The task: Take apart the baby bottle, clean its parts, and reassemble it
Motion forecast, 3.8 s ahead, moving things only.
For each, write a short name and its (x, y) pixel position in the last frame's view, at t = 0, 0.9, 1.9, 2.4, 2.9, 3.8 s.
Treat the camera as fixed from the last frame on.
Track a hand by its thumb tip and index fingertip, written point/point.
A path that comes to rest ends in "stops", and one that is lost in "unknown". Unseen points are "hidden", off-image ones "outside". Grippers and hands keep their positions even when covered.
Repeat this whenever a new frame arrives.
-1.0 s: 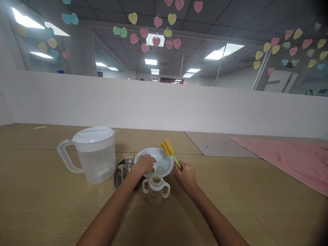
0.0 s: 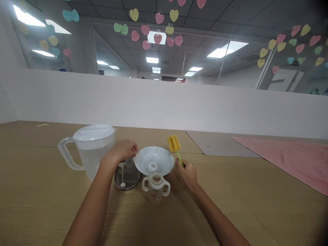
yellow sponge brush with green handle: (176, 148) (171, 150) (165, 152) (171, 150) (191, 146) (166, 154)
clear baby bottle with white handles: (156, 187) (156, 187) (156, 187) (157, 187) (159, 167) (152, 146)
white bottle collar with nipple: (152, 167) (152, 166) (128, 170) (128, 172) stops
left hand: (135, 155)/(138, 154) (153, 166)/(151, 164) (131, 171)/(132, 167) (160, 188)/(162, 169) (157, 175)/(164, 160) (160, 151)/(164, 148)
right hand: (178, 159)/(178, 168) (176, 161)/(179, 171) (175, 161)/(177, 171) (177, 159)/(179, 169) (189, 162)/(188, 154) (178, 163)/(174, 159)

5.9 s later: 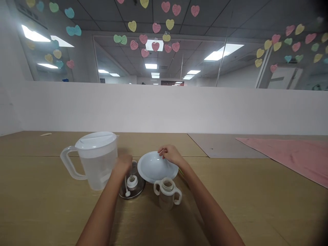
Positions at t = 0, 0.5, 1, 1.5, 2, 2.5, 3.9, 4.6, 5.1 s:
white bottle collar with nipple: (132, 181) (132, 181) (132, 181) (132, 181) (132, 181) (132, 181) (132, 181) (132, 181) (141, 172)
clear valve disc with weighted straw: (127, 180) hidden (146, 143) (157, 147) (157, 145) (166, 143) (168, 159) hidden hidden
thin wire straw brush: (164, 161) (178, 129) (173, 132) (166, 138) (164, 141) (181, 135) hidden (153, 170) (153, 170)
right hand: (164, 154)/(159, 154) (171, 134)/(166, 134) (168, 136)/(164, 137) (173, 131)/(167, 130) (167, 136)/(166, 141) (196, 125)/(192, 130) (172, 149)/(172, 150) (163, 186)/(167, 172) (166, 197)/(157, 176)

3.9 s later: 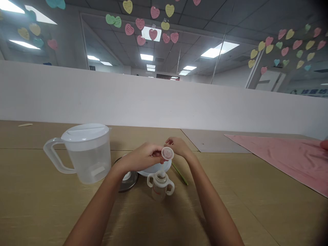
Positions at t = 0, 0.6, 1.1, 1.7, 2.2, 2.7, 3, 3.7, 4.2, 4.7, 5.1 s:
white bottle collar with nipple: (127, 176) (127, 176) (137, 165) (153, 149) (161, 144) (173, 162) (168, 172) (161, 176) (159, 179) (157, 179) (157, 176)
left hand: (165, 158)/(167, 164) (127, 171)/(131, 166) unknown
right hand: (166, 144)/(166, 144) (157, 179)/(160, 166) (160, 189)/(151, 169) (146, 150)/(154, 127) (152, 144)/(153, 129) (160, 156)/(167, 158) (163, 170)/(162, 168) (156, 171)/(156, 163) (154, 173)/(155, 165) (151, 175)/(158, 169) (147, 170)/(157, 165)

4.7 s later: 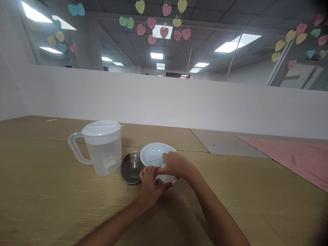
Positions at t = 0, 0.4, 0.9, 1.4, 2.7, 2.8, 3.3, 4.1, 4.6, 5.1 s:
clear bottle cap: (135, 159) (136, 158) (136, 158) (158, 155) hidden hidden (167, 166) (166, 162) hidden hidden
left hand: (171, 183)/(163, 171) (142, 158)/(144, 152) (136, 159)/(137, 158) (153, 168)/(146, 155) (166, 182)/(163, 170) (166, 182)/(164, 170) (169, 183)/(167, 170) (168, 183)/(164, 168) (168, 183)/(166, 168) (168, 183)/(164, 164)
right hand: (159, 171)/(166, 167) (156, 167)/(165, 163) (160, 158)/(167, 155) (158, 166)/(154, 151) (155, 169)/(163, 163) (156, 168)/(163, 164) (162, 175)/(164, 167) (163, 165)/(164, 160) (170, 179)/(160, 174) (170, 163)/(168, 163)

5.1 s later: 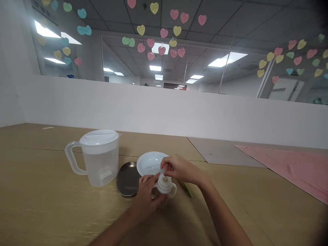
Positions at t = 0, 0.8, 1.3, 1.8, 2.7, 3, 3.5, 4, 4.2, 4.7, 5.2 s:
white bottle collar with nipple: (165, 182) (161, 158) (159, 156) (159, 155) (149, 169) (143, 167) (145, 168) (146, 169) (146, 171) (150, 178) (154, 191)
left hand: (165, 194)/(161, 174) (152, 180)/(156, 172) (151, 175)/(157, 173) (154, 179)/(160, 175) (151, 174)/(148, 161) (146, 171)/(141, 160) (148, 174)/(143, 162) (148, 174)/(144, 163) (149, 176)/(146, 163) (150, 184)/(148, 169) (154, 197)/(153, 179)
right hand: (166, 173)/(165, 173) (165, 150)/(164, 150) (164, 149)/(165, 149) (164, 150)/(164, 150) (156, 156)/(154, 155) (158, 174)/(166, 177) (159, 177)/(156, 175) (158, 155)/(154, 160) (146, 171)/(150, 169) (153, 173)/(151, 173) (160, 181)/(156, 179)

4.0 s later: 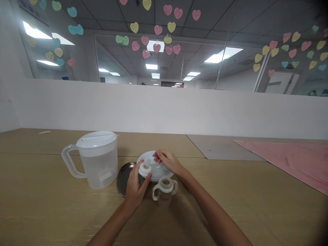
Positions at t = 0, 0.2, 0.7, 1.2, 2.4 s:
white bottle collar with nipple: (145, 169) (146, 170) (149, 177) (153, 190) (144, 169)
left hand: (148, 174)/(144, 162) (149, 176)/(146, 162) (150, 183)/(147, 169) (154, 196)/(152, 179) (148, 171)/(145, 161)
right hand: (157, 154)/(153, 159) (145, 171)/(150, 168) (152, 173)/(150, 172) (160, 180)/(155, 178) (161, 166)/(164, 167)

